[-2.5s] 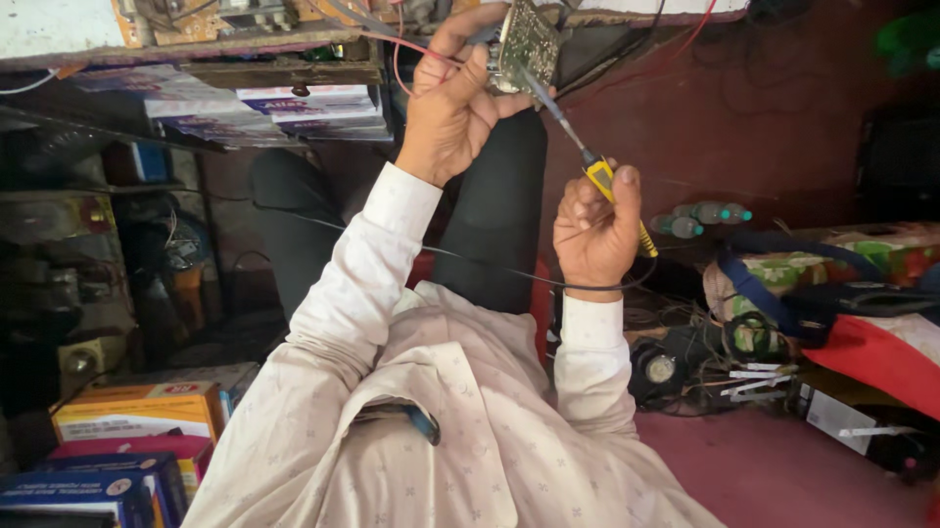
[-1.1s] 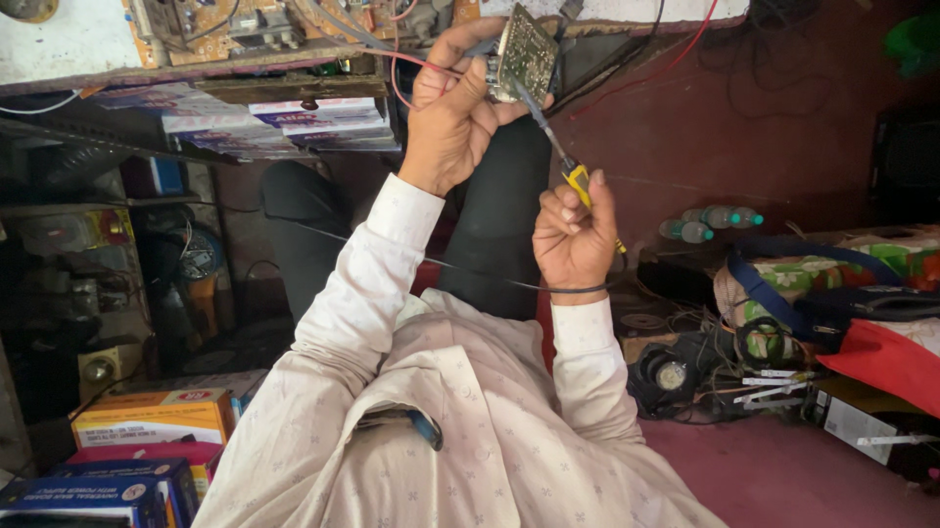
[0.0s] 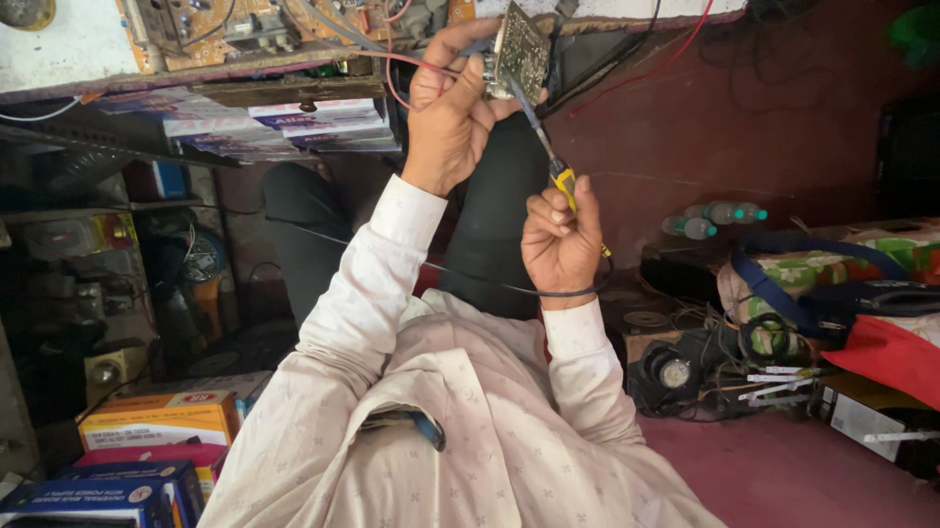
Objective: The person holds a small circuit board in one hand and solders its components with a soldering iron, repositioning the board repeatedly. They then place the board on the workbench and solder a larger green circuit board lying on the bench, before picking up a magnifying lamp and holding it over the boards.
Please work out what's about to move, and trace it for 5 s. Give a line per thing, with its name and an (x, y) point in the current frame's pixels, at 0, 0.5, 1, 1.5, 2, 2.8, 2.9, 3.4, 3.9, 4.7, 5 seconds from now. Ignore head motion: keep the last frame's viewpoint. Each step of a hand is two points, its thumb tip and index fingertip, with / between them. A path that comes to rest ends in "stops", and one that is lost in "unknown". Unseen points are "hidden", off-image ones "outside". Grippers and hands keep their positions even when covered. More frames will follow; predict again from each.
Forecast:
small green circuit board: (520, 54) (509, 50) (505, 55) (506, 61) (500, 76) (508, 70) (507, 71) (509, 77) (510, 79) (508, 90) (498, 82)
yellow soldering iron: (561, 176) (569, 185) (558, 193) (557, 200) (555, 204) (589, 201) (588, 196) (574, 191) (571, 189) (562, 198) (546, 192)
left hand: (479, 62)/(489, 26) (474, 58)/(482, 20) (470, 62)/(479, 27) (475, 72)/(483, 33) (473, 85)/(479, 51) (468, 76)/(478, 41) (470, 75)/(477, 40) (470, 88)/(481, 51) (471, 89)/(480, 54) (473, 97)/(480, 67) (460, 88)/(469, 55)
right hand: (590, 181)/(572, 192) (579, 214)/(592, 199) (562, 218)/(575, 206) (557, 224)/(569, 212) (560, 227)/(571, 215) (609, 220)/(611, 211) (612, 208)/(605, 210) (605, 197)/(583, 197) (600, 194)/(580, 196) (590, 201)/(571, 211) (572, 199)/(556, 206)

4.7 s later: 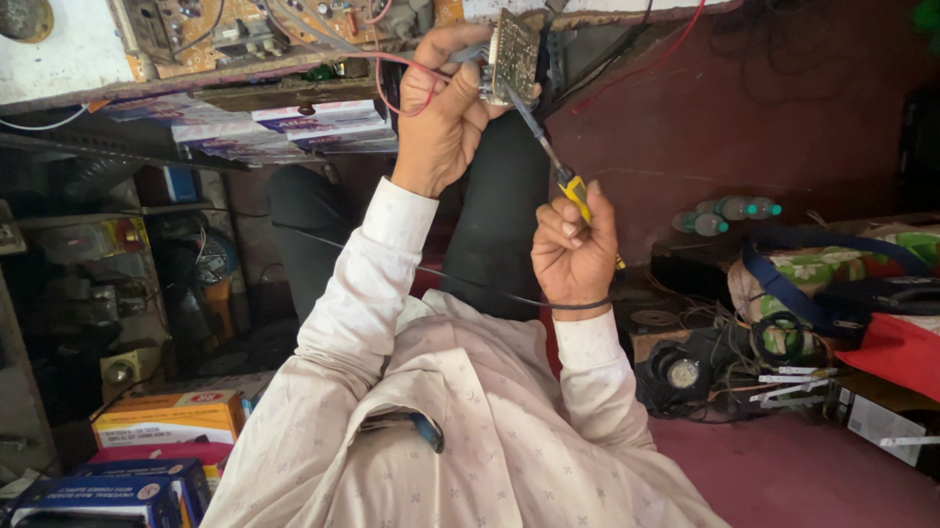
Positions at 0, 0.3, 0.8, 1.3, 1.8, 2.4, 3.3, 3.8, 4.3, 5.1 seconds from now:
small green circuit board: (513, 60) (501, 51) (455, 34) (414, 24) (402, 51) (399, 56) (294, 107) (117, 60) (80, 76) (191, 67)
yellow soldering iron: (571, 185) (554, 178) (529, 171) (521, 167) (498, 179) (489, 188) (506, 182) (270, 98) outside outside
left hand: (474, 68)/(482, 35) (459, 57)/(470, 22) (415, 33)/(428, 2) (386, 55)/outside (374, 78)/(359, 34) (373, 84)/(353, 46) (247, 121)/(245, 99) (98, 70)/(80, 43) (68, 98)/(71, 79) (161, 70)/(152, 51)
right hand: (602, 188)/(581, 199) (582, 185)/(565, 193) (563, 178)/(537, 192) (557, 175)/(534, 176) (533, 188)/(517, 188) (515, 199)/(509, 197) (537, 201)/(515, 189) (295, 92)/(283, 121) outside outside

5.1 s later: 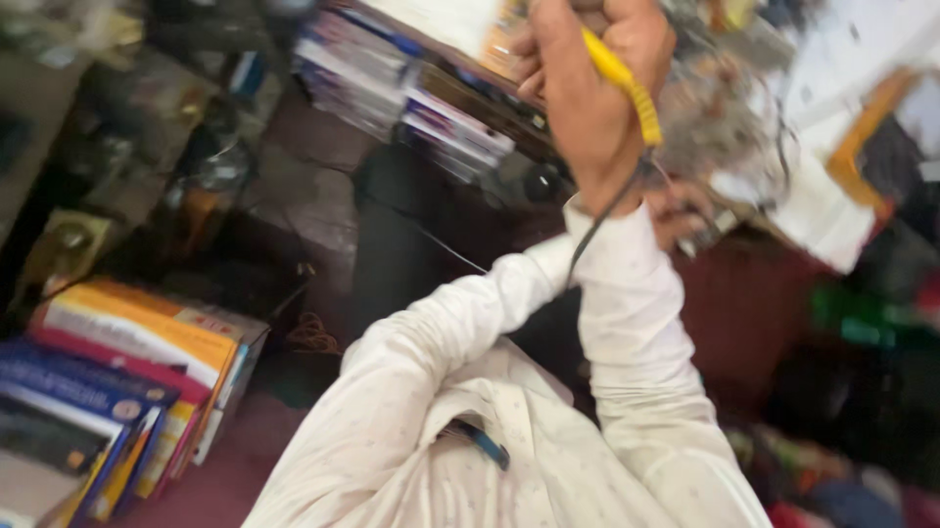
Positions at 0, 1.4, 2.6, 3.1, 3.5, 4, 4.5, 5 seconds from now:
small green circuit board: (711, 230) (780, 261) (782, 267) (783, 271) (801, 277) (816, 285) stops
yellow soldering iron: (587, 41) (779, 355) (773, 357) (777, 358) (817, 352) (815, 371) (800, 370) (800, 372)
left hand: (670, 205)/(672, 191) (756, 249)/(763, 235) (763, 250)/(769, 240) (765, 255)/(772, 246) (781, 265)/(788, 256) (800, 268)/(805, 260) stops
right hand: outside/(538, 7) (805, 374)/(786, 367) (793, 375)/(782, 369) (798, 375)/(788, 370) (837, 370)/(814, 360) (840, 392)/(826, 385) (822, 386)/(809, 379) (820, 391)/(807, 383)

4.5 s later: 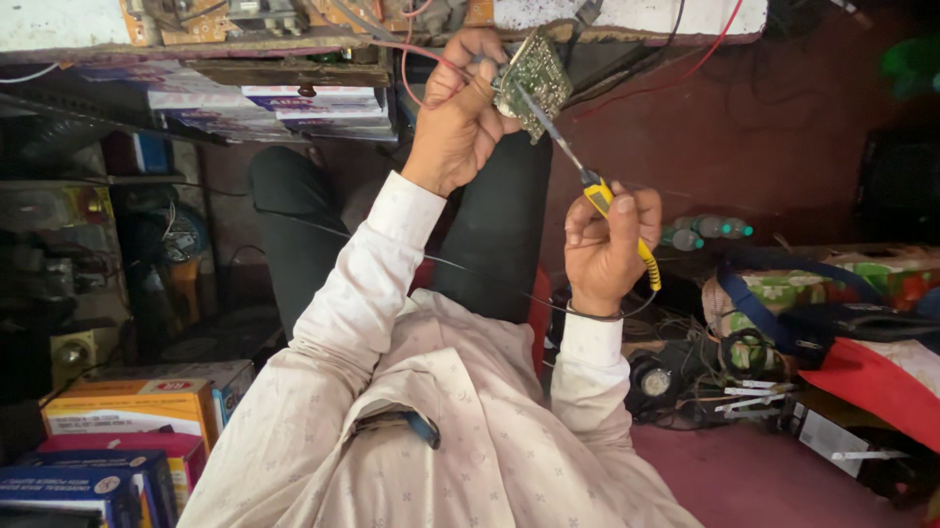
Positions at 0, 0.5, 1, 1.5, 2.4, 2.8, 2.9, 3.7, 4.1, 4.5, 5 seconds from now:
small green circuit board: (532, 84) (535, 84) (541, 88) (544, 87) (552, 88) (547, 84) (544, 86) (545, 89) (545, 91) (535, 92) (543, 90)
yellow soldering iron: (596, 192) (596, 194) (598, 192) (601, 191) (662, 108) (624, 194) (614, 195) (610, 197) (611, 196) (597, 201) (669, 192)
left hand: (492, 63)/(495, 54) (495, 59)/(497, 53) (500, 64)/(506, 57) (501, 67)/(509, 60) (516, 80)/(516, 58) (509, 75)/(508, 57) (508, 79)/(507, 56) (512, 82)/(510, 60) (516, 78)/(512, 58) (510, 59)/(508, 56) (503, 66)/(504, 56)
right hand: (626, 200)/(616, 197) (622, 208)/(616, 203) (625, 205)/(618, 200) (628, 205)/(621, 202) (695, 120)/(673, 115) (658, 202)/(648, 199) (645, 203)/(636, 200) (640, 205)/(630, 204) (641, 205)/(631, 204) (628, 211)/(623, 214) (701, 216)/(688, 199)

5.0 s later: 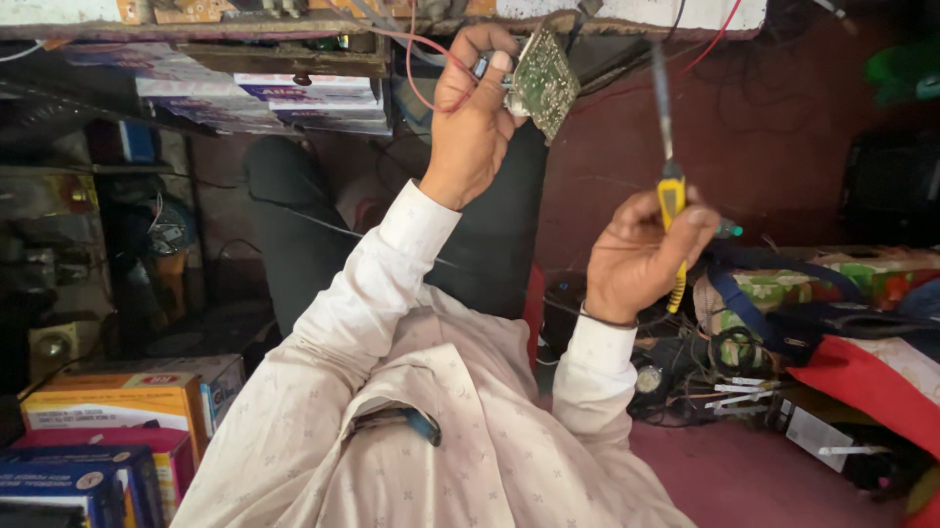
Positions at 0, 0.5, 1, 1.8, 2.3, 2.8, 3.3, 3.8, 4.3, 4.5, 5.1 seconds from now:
small green circuit board: (543, 82) (538, 131) (512, 173) (533, 164) (526, 158) (512, 144) (516, 164) (529, 178) (530, 185) (525, 183) (509, 143)
yellow soldering iron: (671, 191) (589, 92) (561, 144) (575, 140) (568, 132) (551, 128) (561, 152) (575, 185) (581, 184) (581, 187) (639, 152)
left hand: (503, 56)/(504, 45) (494, 120)/(504, 84) (441, 148)/(453, 141) (194, 117)/(152, 106) unknown
right hand: (703, 216)/(690, 199) (496, 160)/(571, 110) (472, 192)/(538, 162) (494, 171)/(559, 150) (485, 168)/(551, 145) (475, 164)/(538, 142) (492, 190)/(551, 159) (530, 207)/(563, 190) (544, 220)/(570, 197) (523, 219)/(568, 200) (663, 179)/(650, 141)

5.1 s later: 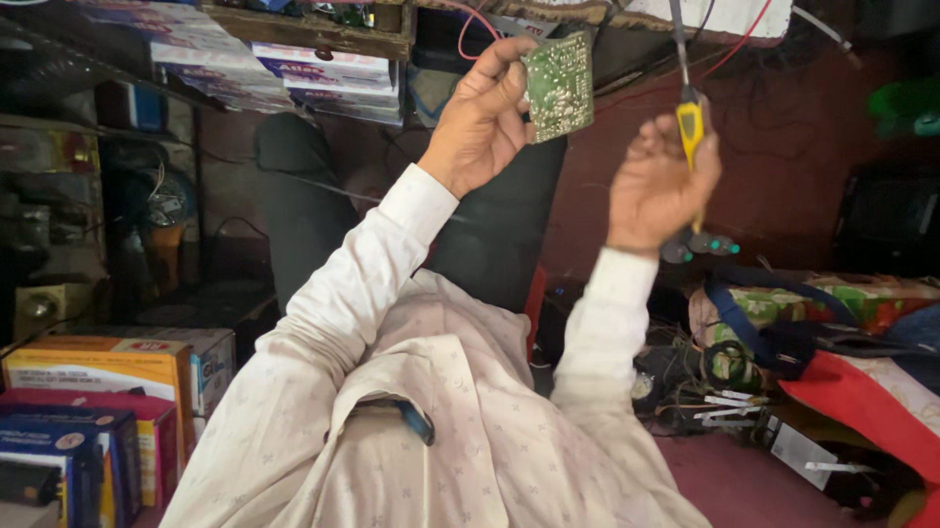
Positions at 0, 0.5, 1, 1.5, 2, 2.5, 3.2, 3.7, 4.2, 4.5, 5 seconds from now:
small green circuit board: (558, 88) (563, 71) (567, 67) (565, 61) (562, 57) (558, 57) (552, 53) (551, 63) (550, 63) (551, 67) (533, 71)
yellow soldering iron: (689, 117) (658, 163) (613, 176) (610, 179) (602, 181) (590, 189) (586, 188) (583, 188) (577, 193) (614, 193) (680, 91)
left hand: (517, 70)/(533, 47) (522, 55)/(535, 35) (534, 66)/(542, 41) (534, 65)/(539, 38) (540, 73)/(539, 41) (537, 73)/(535, 42) (534, 75)/(530, 43) (534, 75)/(529, 52) (531, 77)/(513, 69) (528, 76)/(517, 60) (502, 49)/(509, 38)
right hand: (714, 146)/(701, 108) (689, 178)/(674, 163) (643, 191)/(626, 179) (640, 189)/(622, 177) (630, 194)/(605, 189) (613, 202)/(604, 191) (613, 204)/(602, 190) (605, 203)/(586, 190) (599, 206)/(588, 195) (638, 214)/(628, 203) (703, 105)/(683, 94)

